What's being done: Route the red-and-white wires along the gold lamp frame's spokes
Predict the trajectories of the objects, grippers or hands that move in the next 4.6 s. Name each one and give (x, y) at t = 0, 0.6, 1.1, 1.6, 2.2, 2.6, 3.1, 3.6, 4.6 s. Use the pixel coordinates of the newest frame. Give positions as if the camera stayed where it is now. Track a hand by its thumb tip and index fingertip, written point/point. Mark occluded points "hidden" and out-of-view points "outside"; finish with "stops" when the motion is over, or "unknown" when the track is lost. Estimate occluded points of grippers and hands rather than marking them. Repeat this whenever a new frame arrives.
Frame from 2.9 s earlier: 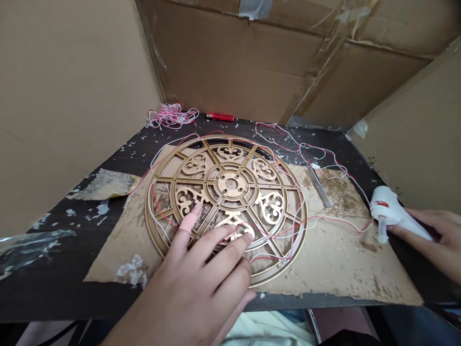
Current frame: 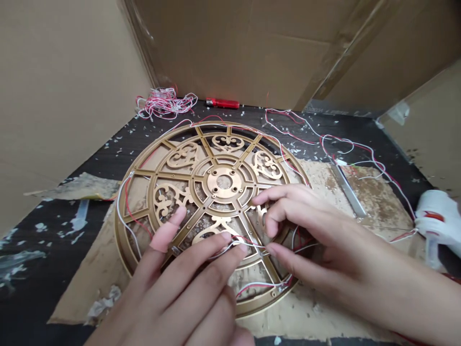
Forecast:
red-and-white lamp wires: (256, 246) (258, 246) (253, 239) (257, 241) (254, 243) (257, 249) (256, 255) (254, 256) (262, 262)
left hand: (247, 314)/(236, 297) (224, 249)/(242, 238) (221, 226)/(231, 223) (245, 240)/(240, 229) (237, 286)/(255, 268) (229, 297)/(250, 284) (200, 301)/(213, 301) (230, 311)/(261, 297) (262, 319)/(256, 309)
right hand: (274, 229)/(267, 244) (274, 230)/(266, 242) (272, 229)/(264, 238) (271, 232)/(259, 247) (272, 231)/(261, 242) (275, 238)/(265, 250) (276, 244)/(270, 260) (271, 243)/(261, 252) (269, 256)/(270, 252)

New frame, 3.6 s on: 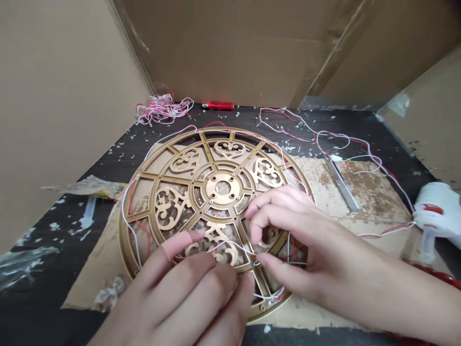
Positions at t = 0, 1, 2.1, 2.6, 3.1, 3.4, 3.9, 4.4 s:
red-and-white lamp wires: (246, 251) (254, 256) (262, 258) stops
left hand: (222, 301)/(252, 289) (251, 308)/(248, 300) (259, 298)/(260, 288) (265, 300)/(264, 284) (261, 310)/(259, 292) (249, 289)/(249, 292) (243, 289)/(246, 294) (251, 299)/(253, 292)
right hand: (264, 239)/(252, 246) (261, 251)/(262, 247) (298, 235)/(289, 253) (298, 214)/(290, 248) (281, 234)/(283, 264) (280, 243)/(278, 272) (282, 236)/(274, 260) unknown

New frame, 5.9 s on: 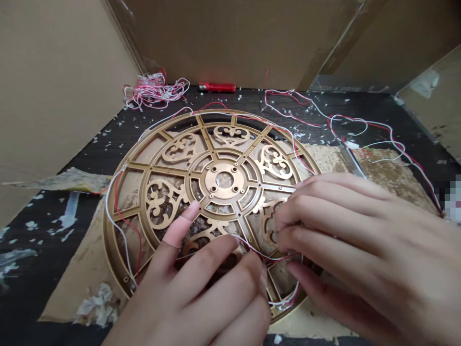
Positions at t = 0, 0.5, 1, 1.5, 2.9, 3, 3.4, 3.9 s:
left hand: (260, 309)/(260, 292) (253, 302)/(258, 296) (267, 308)/(264, 290) (267, 310)/(264, 293) (256, 295)/(260, 295) (257, 297)/(260, 296) (253, 304)/(263, 293) (258, 301)/(259, 290)
right hand: (293, 246)/(281, 257) (279, 272)/(279, 267) (293, 248)/(286, 266) (283, 247)/(279, 266) (299, 261)/(288, 280) (298, 265)/(284, 278) (283, 252)/(272, 264) (268, 269)/(272, 257)

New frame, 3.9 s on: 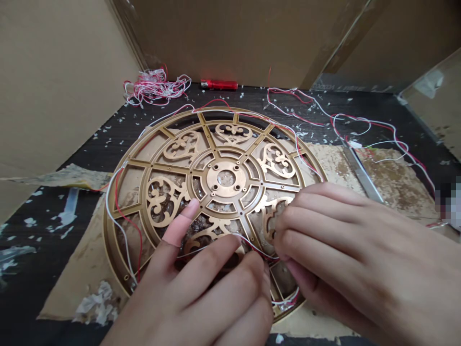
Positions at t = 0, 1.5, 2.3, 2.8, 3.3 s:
left hand: (259, 300)/(261, 289) (252, 298)/(261, 295) (268, 311)/(272, 289) (253, 296)/(259, 291) (257, 300)/(263, 295)
right hand: (270, 268)/(273, 256) (295, 258)/(295, 266) (314, 289)/(296, 285) unknown

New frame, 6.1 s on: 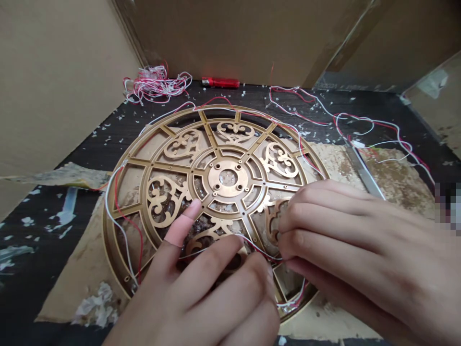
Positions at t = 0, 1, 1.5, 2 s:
right hand: (306, 253)/(293, 271) (301, 239)/(296, 265) (284, 254)/(277, 260) unknown

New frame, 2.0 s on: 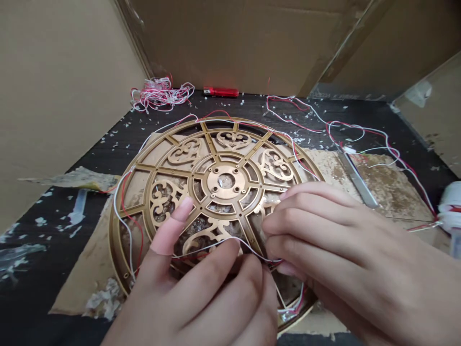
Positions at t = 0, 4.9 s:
red-and-white lamp wires: (265, 259) (258, 269)
left hand: (263, 302)/(262, 288) (224, 290)/(238, 290)

